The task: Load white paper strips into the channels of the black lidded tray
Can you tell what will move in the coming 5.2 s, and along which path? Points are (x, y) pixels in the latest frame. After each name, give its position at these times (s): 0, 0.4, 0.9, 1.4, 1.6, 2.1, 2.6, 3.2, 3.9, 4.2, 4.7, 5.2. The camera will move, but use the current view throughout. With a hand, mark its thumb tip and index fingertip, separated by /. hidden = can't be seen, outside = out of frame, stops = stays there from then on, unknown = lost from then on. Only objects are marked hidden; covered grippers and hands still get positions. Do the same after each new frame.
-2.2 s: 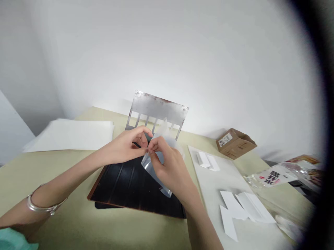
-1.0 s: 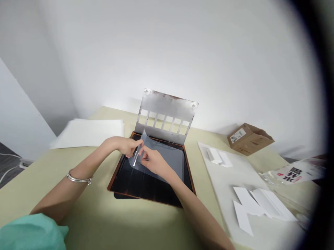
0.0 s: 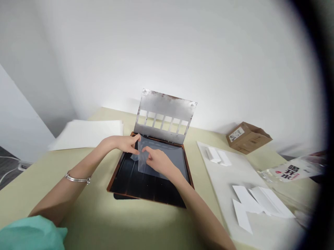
frosted sheet of joined strips: (161, 161) (161, 162) (165, 165) (170, 160) (170, 160) (170, 159) (170, 159) (170, 159) (170, 160) (170, 159) (168, 159) (173, 160)
frosted translucent strip: (135, 154) (134, 156) (130, 154) (127, 150) (128, 150) (130, 154) stops
left hand: (139, 153)/(139, 149) (140, 153)/(141, 151) (133, 151)/(134, 149) (125, 150)/(127, 149) (126, 151)/(127, 149) (128, 152)/(131, 148) (131, 152)/(133, 147) (130, 151)/(132, 147) (130, 150)/(131, 147) (130, 147)/(130, 144) (157, 146)/(153, 149) (164, 151)/(165, 149)
right hand: (143, 160)/(144, 153) (144, 160)/(146, 154) (159, 156)/(160, 151) (172, 155)/(173, 152) (178, 156)/(179, 153) (179, 157)/(179, 154) (180, 158)/(180, 155) (180, 157)/(180, 154) (180, 157)/(180, 154) (179, 157)/(179, 154) (172, 147)/(172, 147) (161, 144)/(161, 144)

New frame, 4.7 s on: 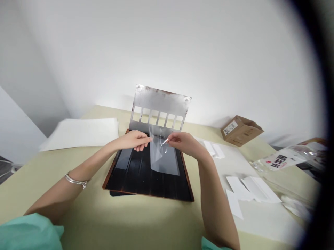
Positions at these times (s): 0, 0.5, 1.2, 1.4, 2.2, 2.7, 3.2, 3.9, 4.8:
frosted sheet of joined strips: (163, 154) (168, 155) (166, 156) (168, 158) (170, 156) (171, 158) (168, 158) (164, 157) (162, 163)
left hand: (152, 142)/(148, 146) (159, 147)/(161, 145) (155, 144)/(157, 145) (156, 146)/(158, 146) (158, 144)/(159, 145) (160, 145)/(162, 146) (160, 149)/(163, 146) (149, 158)/(151, 152) (150, 164)/(150, 161)
right hand: (167, 143)/(168, 143) (156, 140)/(156, 140) (160, 140)/(161, 141) (161, 140)/(161, 141) (159, 143)/(160, 147) (155, 147)/(158, 152) (160, 144)/(163, 149) (167, 155)/(168, 156) unknown

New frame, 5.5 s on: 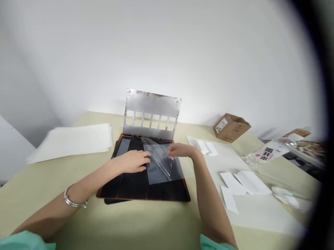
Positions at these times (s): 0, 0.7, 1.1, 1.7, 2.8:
frosted sheet of joined strips: (164, 165) (163, 168) (162, 173) (160, 169) (163, 168)
clear plastic backing film: (166, 158) (168, 161) (166, 164) (166, 165) (175, 169)
left hand: (146, 168)/(149, 162) (151, 171)/(155, 163) (156, 179)/(157, 170) (156, 180)/(157, 170) (154, 165)/(156, 157)
right hand: (167, 156)/(168, 156) (146, 152)/(145, 147) (142, 157)/(144, 152) (162, 150)/(163, 148) (181, 160)/(182, 158)

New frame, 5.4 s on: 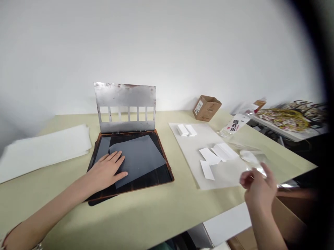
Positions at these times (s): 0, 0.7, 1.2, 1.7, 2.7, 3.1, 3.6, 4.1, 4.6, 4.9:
frosted sheet of joined strips: (137, 160) (135, 159) (135, 160) (137, 160) (143, 160) (144, 161) stops
frosted translucent strip: hidden hidden hidden hidden (111, 159) (110, 156) (111, 153) (110, 153) (109, 151) (114, 150)
clear plastic backing film: (257, 167) (242, 154) stops
left hand: (127, 173)/(126, 157) (118, 168)/(123, 151) (116, 166)/(121, 150) (118, 167)/(122, 151) (121, 172)/(122, 153) (118, 170)/(121, 150) (115, 164)/(118, 145) (117, 159)/(119, 145) (121, 161)/(124, 145) (130, 166)/(132, 150)
right hand: (240, 161)/(237, 158) (131, 164)/(128, 151) (131, 160)/(131, 147) (126, 161)/(125, 149) (126, 160)/(126, 148) (129, 163)/(128, 149) (131, 166)/(128, 149) (133, 160)/(131, 146) (141, 164)/(138, 150) (140, 163)/(138, 150)

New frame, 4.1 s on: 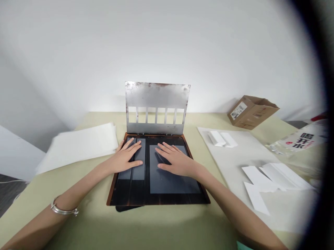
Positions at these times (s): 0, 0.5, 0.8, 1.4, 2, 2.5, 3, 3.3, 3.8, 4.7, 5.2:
frosted sheet of joined strips: (173, 170) (171, 171) (170, 171) (177, 170) (176, 170) (176, 169) (176, 169) (175, 170) (174, 169) (183, 168) (181, 168)
frosted translucent strip: hidden hidden hidden (152, 172) (149, 160) (149, 160) stops
left hand: (141, 162)/(143, 147) (145, 165)/(148, 148) (155, 173)/(157, 154) (152, 174)/(154, 155) (148, 160)/(151, 146) (147, 159)/(150, 146) (148, 158)/(152, 145) (153, 158)/(156, 144) unknown
right hand: (159, 166)/(156, 150) (167, 172)/(162, 155) (166, 171)/(162, 155) (169, 169)/(165, 155) (168, 168)/(163, 152) (167, 167)/(162, 152) (166, 167)/(162, 152) (169, 164)/(165, 150) (171, 165)/(168, 154) (178, 166)/(172, 153) (174, 164)/(170, 151)

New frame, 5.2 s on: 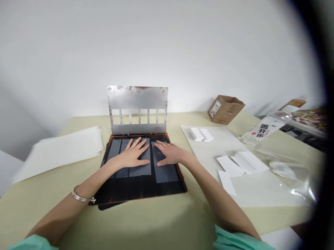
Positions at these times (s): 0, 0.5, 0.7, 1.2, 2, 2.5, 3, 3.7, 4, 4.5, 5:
left hand: (147, 161)/(150, 146) (147, 160)/(149, 147) (147, 160)/(149, 147) (147, 159)/(148, 146) (147, 157)/(148, 145) (146, 157)/(148, 145) (146, 157)/(147, 145) (147, 158)/(149, 145) (147, 157)/(149, 145) (147, 157)/(148, 145) (158, 163)/(160, 150)

